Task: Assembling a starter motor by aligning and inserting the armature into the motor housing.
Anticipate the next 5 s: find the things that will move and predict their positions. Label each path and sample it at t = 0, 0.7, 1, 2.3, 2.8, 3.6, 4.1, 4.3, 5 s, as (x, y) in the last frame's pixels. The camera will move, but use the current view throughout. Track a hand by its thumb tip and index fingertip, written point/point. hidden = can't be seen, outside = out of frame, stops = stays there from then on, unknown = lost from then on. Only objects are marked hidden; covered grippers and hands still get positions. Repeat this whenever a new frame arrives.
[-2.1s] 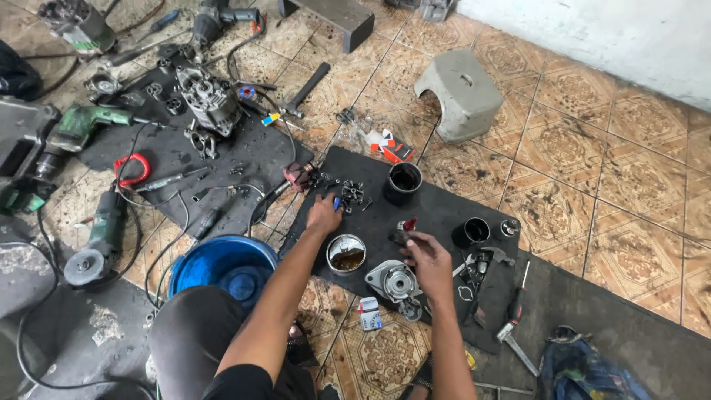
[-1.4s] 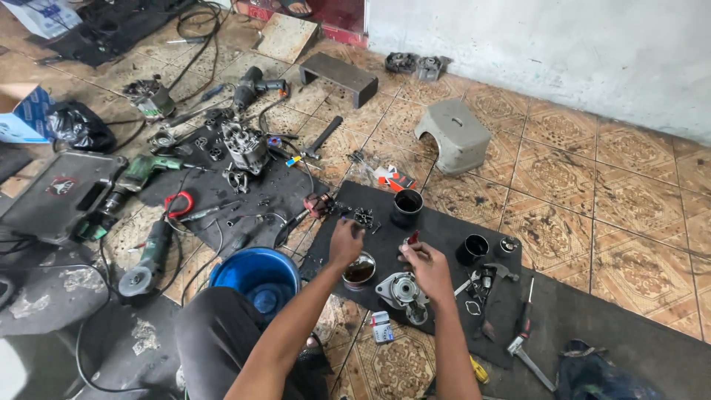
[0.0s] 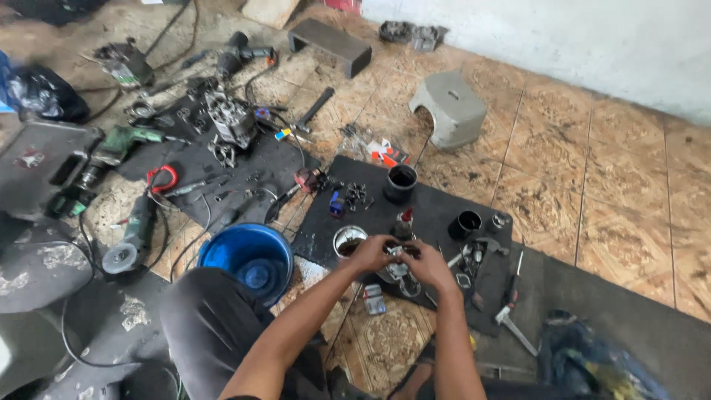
copper and steel armature: hidden (423, 251) (423, 251) (425, 259) (438, 258) (425, 241) (389, 241) (397, 238) (376, 230)
left hand: (398, 260)/(398, 245) (398, 265)/(400, 250) (399, 266)/(402, 249) (392, 244)/(394, 238) (405, 239)/(407, 233) (417, 270)/(419, 238) (390, 255)/(395, 248) (400, 266)/(401, 256) (378, 235)/(382, 238)
right hand: (399, 255)/(404, 248) (447, 261)/(451, 259) (441, 272)/(446, 268) (414, 273)/(431, 266) (436, 266)/(438, 268) (441, 239)/(432, 245) (490, 243)/(444, 203) (472, 243)/(425, 208) (511, 243)/(488, 228)

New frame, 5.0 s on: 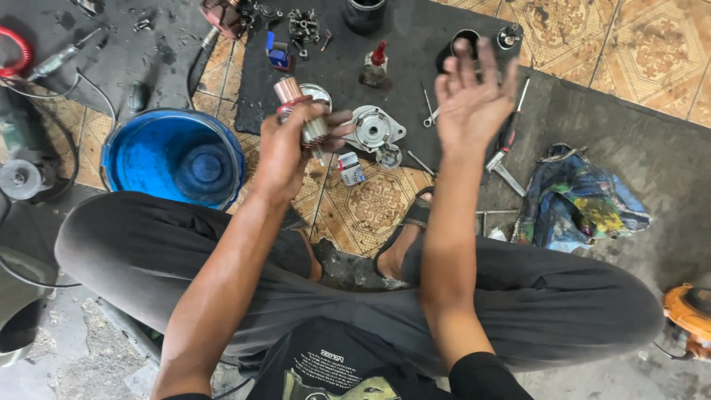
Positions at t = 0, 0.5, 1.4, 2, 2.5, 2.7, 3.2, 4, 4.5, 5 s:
copper and steel armature: (304, 116) (315, 126) (300, 139) (282, 130) (251, 101) (222, 110) (325, 160) (387, 198) stops
black cylindrical motor housing: (458, 50) (458, 50) (452, 52) (468, 46) (424, 124) (390, 195) (371, 198) (386, 201) stops
left hand: (314, 110)/(324, 108) (326, 122)/(334, 119) (317, 129)/(314, 130) (308, 117)/(309, 119) (300, 85)/(278, 70) (260, 92)/(241, 82) (366, 183)/(355, 141) (406, 226)/(408, 181) (409, 236)/(412, 185) (405, 241)/(411, 179)
right hand: (518, 65)/(484, 43) (587, 96)/(580, 90) (430, 71)/(482, 49) (448, 49)/(500, 28) (378, 152)/(443, 93) (361, 218)/(397, 173) (339, 212)/(375, 169) (350, 207)/(380, 172) stops

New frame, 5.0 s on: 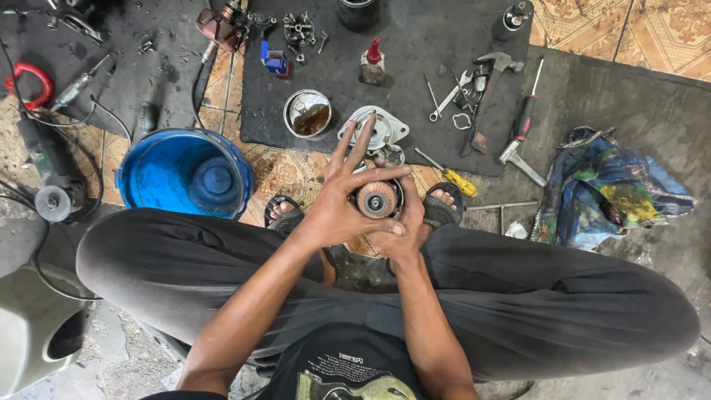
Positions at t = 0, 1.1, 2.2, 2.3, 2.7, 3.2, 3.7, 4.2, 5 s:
copper and steel armature: (377, 200) (376, 199) (350, 178) (343, 173) (335, 165) (338, 165) (339, 166) (334, 163) (337, 131)
black cylindrical motor housing: (389, 198) (388, 197) (379, 190) (379, 189) (378, 190) (381, 190) (381, 190) (383, 189) (431, 174)
left hand: (407, 236)/(410, 170) (406, 238)/(410, 169) (379, 217)/(379, 141) (366, 209)/(366, 140) (358, 195)/(356, 125) (370, 195)/(362, 130) (370, 198)/(360, 132) (358, 193)/(358, 130) (339, 127)/(333, 111)
right hand: (353, 207)/(384, 168) (351, 209)/(383, 166) (348, 205)/(382, 163) (346, 206)/(381, 161) (343, 204)/(382, 161) (347, 201)/(387, 160) (346, 202)/(387, 160) (347, 203)/(389, 163) (380, 187)/(429, 160)

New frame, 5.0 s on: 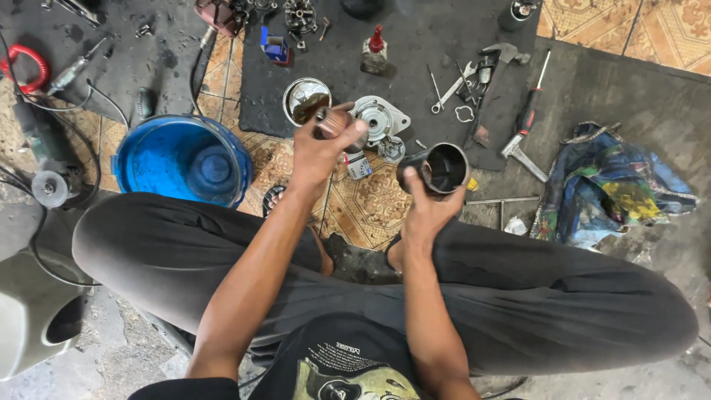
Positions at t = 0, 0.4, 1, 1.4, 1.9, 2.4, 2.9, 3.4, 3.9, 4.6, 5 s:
black cylindrical motor housing: (435, 170) (416, 183) (428, 182) (429, 182) (430, 183) (430, 181) (429, 181) (425, 178) (421, 174) stops
left hand: (341, 122)/(335, 105) (343, 112)/(344, 111) (347, 115)/(341, 120) (360, 122)/(343, 119) (370, 136)/(337, 101) (363, 130)/(328, 101) (358, 127)/(319, 100) (358, 126)/(316, 97) (341, 116)/(311, 107) (338, 110)/(318, 106) (333, 111)/(320, 106)
right hand: (383, 183)/(433, 156) (380, 185)/(439, 157) (393, 183)/(451, 159) (394, 183)/(451, 160) (392, 184)/(450, 160) (395, 183)/(452, 160) (396, 181)/(451, 160) (392, 180)/(448, 156) (385, 182)/(438, 157) (385, 180)/(434, 156) (384, 181)/(432, 158)

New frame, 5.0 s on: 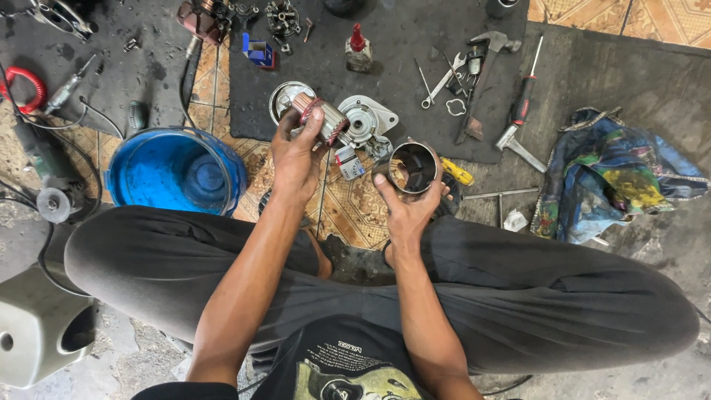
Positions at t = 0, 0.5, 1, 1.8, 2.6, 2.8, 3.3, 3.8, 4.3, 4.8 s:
copper and steel armature: (322, 118) (322, 117) (322, 118) (328, 120) (336, 122) (332, 120) (341, 123) (346, 127) (351, 130) (353, 130)
left hand: (318, 110)/(307, 106) (314, 105)/(309, 103) (315, 105)/(313, 103) (320, 109)/(317, 107) (347, 128)/(331, 102) (347, 131)/(324, 102) (363, 137)/(338, 103) (365, 139)/(347, 106) (362, 146)/(357, 110) (354, 147)/(360, 108)

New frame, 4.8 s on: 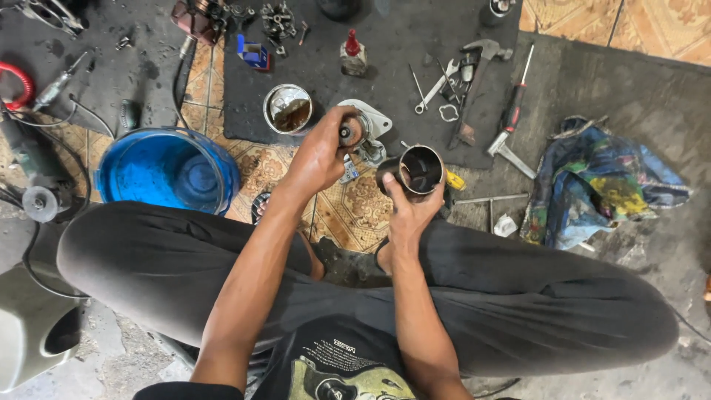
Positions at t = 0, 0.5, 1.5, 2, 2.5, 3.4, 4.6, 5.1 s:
copper and steel armature: (349, 131) (350, 132) (350, 130) (356, 127) (355, 107) (358, 108) (362, 111) (372, 107)
black cylindrical motor housing: (417, 171) (416, 159) (405, 59) stops
silver flanged starter end housing: (368, 124) (368, 124) (346, 116) (363, 122) (368, 110) (367, 113) (368, 116) (373, 119)
left hand: (349, 148)/(356, 109) (346, 146)/(357, 114) (356, 133)/(338, 93) (367, 155)/(350, 98) (369, 142)/(360, 88) stops
right hand: (382, 177)/(426, 158) (381, 162)/(431, 143) (331, 147)/(358, 114) (372, 144)/(349, 122) (354, 118)/(365, 96) (371, 109)/(358, 98) (367, 109)/(363, 104) (410, 22)/(431, 27)

